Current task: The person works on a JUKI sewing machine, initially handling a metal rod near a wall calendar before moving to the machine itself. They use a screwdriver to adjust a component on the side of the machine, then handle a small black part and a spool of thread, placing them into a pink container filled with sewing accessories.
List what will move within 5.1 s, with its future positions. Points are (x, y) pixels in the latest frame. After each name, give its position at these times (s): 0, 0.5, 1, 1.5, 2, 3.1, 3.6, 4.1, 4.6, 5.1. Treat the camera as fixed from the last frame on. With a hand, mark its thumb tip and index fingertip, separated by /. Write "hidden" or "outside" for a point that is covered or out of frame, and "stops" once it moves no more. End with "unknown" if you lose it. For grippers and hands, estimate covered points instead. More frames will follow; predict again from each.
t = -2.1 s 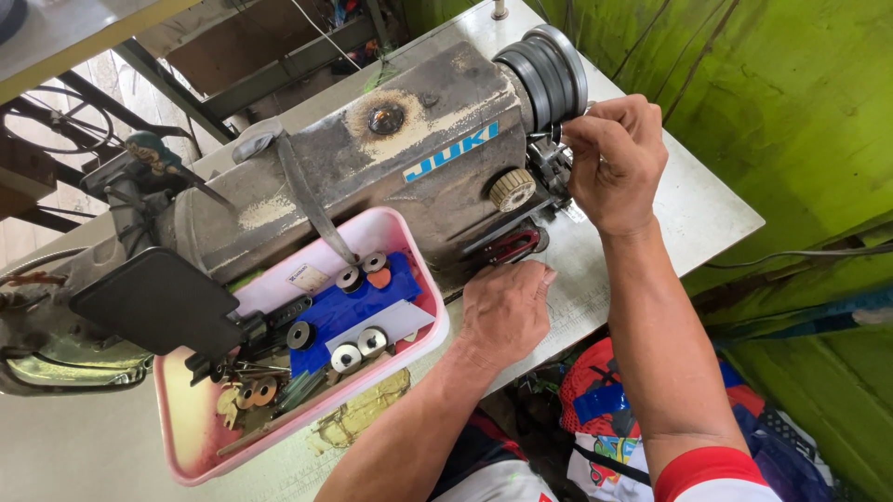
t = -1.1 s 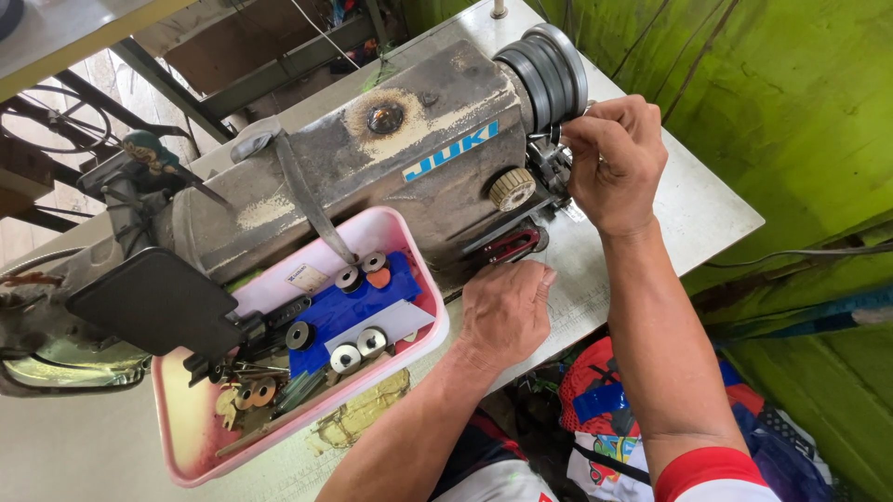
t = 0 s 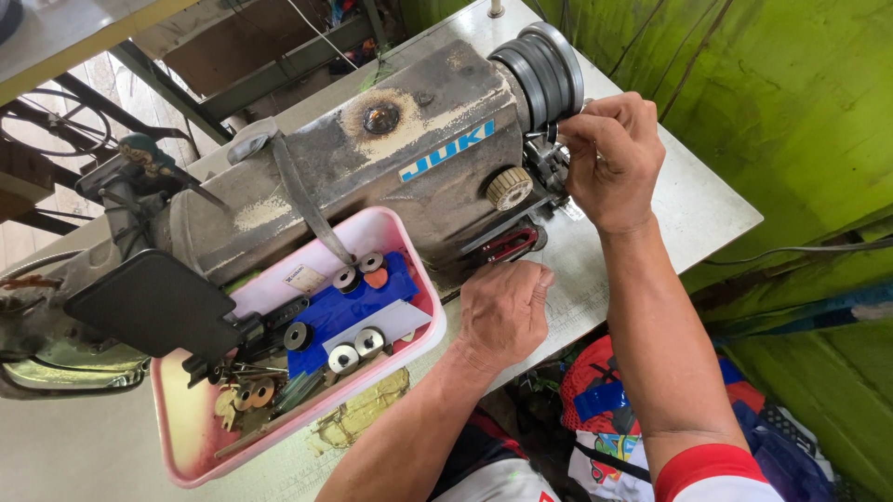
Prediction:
right hand: (568, 116)/(562, 135) (581, 120)/(563, 130) stops

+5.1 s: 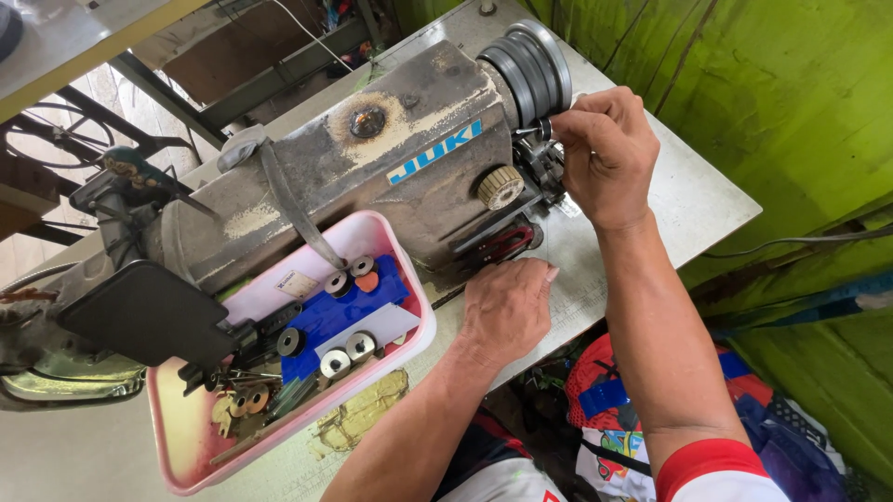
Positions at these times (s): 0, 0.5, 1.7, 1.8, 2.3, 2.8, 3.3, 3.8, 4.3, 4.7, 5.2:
left hand: (553, 270)/(544, 283) (550, 269)/(539, 286) (551, 270)/(537, 289) (550, 270)/(536, 289) (552, 269)/(536, 290) (552, 266)/(548, 271) (555, 272)/(540, 282) (544, 272)/(533, 295) (539, 273)/(531, 298) (545, 270)/(537, 286) (548, 272)/(541, 282)

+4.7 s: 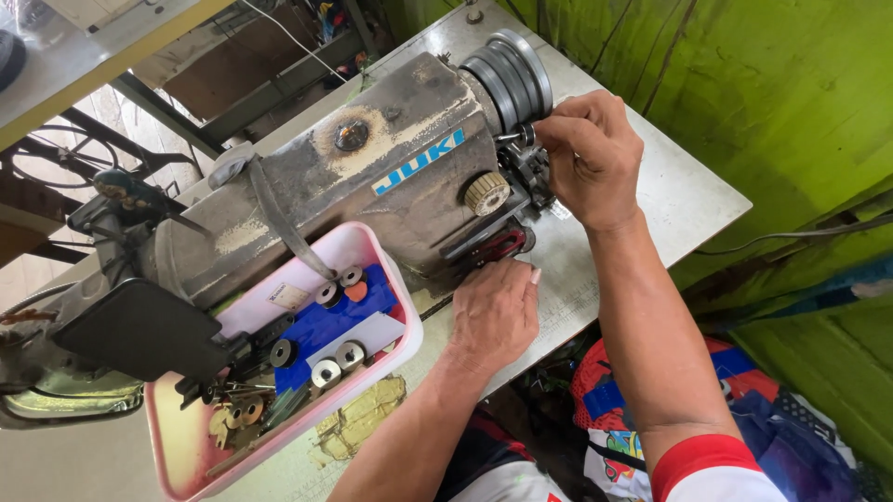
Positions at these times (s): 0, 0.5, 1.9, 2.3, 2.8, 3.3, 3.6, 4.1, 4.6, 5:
metal bobbin with black thread: (527, 134) (528, 135) (564, 256) (564, 245) (537, 232) (664, 98) (639, 127) (269, 463) hidden hidden
left hand: (534, 272)/(527, 288) (537, 274)/(531, 284) (490, 401)/(461, 310) (458, 358)/(479, 368) (383, 448)/(396, 447) outside outside outside/(273, 431) (138, 479)/(134, 469) outside
right hand: (565, 124)/(537, 132) (559, 121)/(538, 131) (578, 246)/(573, 241) (568, 233)/(569, 235) (557, 217)/(548, 213) (688, 93)/(674, 98) (653, 115)/(647, 119) (334, 423)/(297, 442) (456, 426)/(427, 394) outside

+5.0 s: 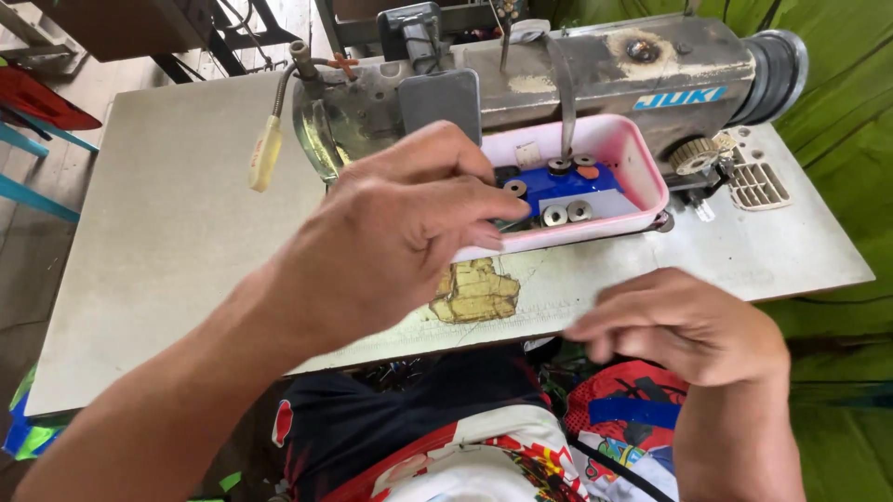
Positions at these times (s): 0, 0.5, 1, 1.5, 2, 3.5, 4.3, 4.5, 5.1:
red thread snips: (659, 220) (659, 220) (684, 224) (716, 228) (759, 233) (762, 234) (663, 248) (658, 251) (664, 246)
left hand: (474, 222)/(526, 217) (405, 222)/(436, 222) (430, 184)/(451, 186) (496, 164)/(526, 168) (655, 173)/(674, 188) (506, 179)/(515, 198) (546, 159)/(557, 167) (554, 176)/(553, 174) (533, 175)/(539, 174)
right hand: (625, 340)/(571, 336) (585, 255)/(567, 238) (742, 247)/(715, 237) (655, 233)/(642, 211) (757, 256)/(705, 245) (789, 248)/(725, 252) (646, 249)/(649, 236) (633, 250)/(649, 217) (573, 280)/(578, 290)

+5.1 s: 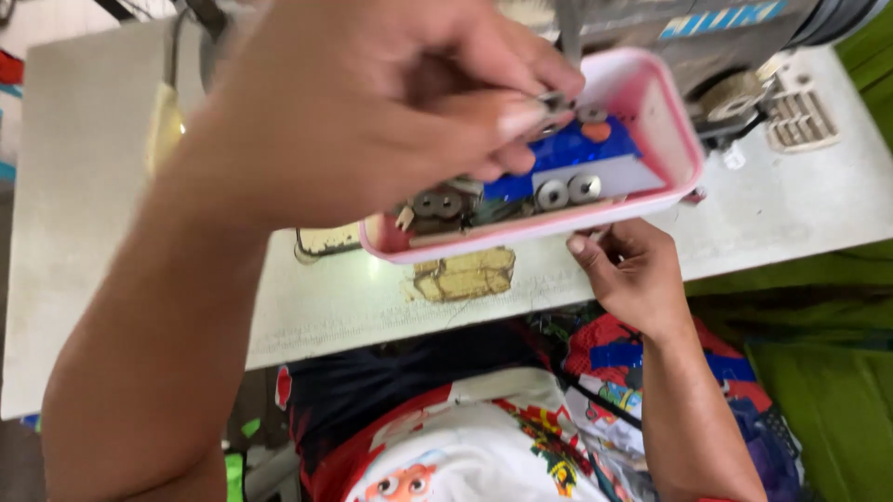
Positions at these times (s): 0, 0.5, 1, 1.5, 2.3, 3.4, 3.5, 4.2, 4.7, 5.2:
metal bobbin with black thread: (554, 105) hidden hidden hidden hidden (587, 329) (585, 333) (583, 310) (583, 307) (564, 285)
left hand: (512, 149)/(520, 147) (377, 421)/(396, 419) (496, 397)/(488, 338) (484, 364)/(481, 376) (433, 316)/(464, 278) (592, 343)/(599, 314) (592, 348)/(601, 313) (586, 337)/(584, 295) (582, 315)/(585, 297) (573, 303)/(564, 274)
right hand: (573, 245)/(579, 255) (538, 373)/(540, 378) (514, 356)/(508, 359) (750, 288)/(736, 283) (664, 310)/(649, 306) (620, 369)/(607, 356) (610, 357)/(598, 351) (585, 293)/(579, 295) (607, 303)/(603, 298) (572, 315)/(567, 318)

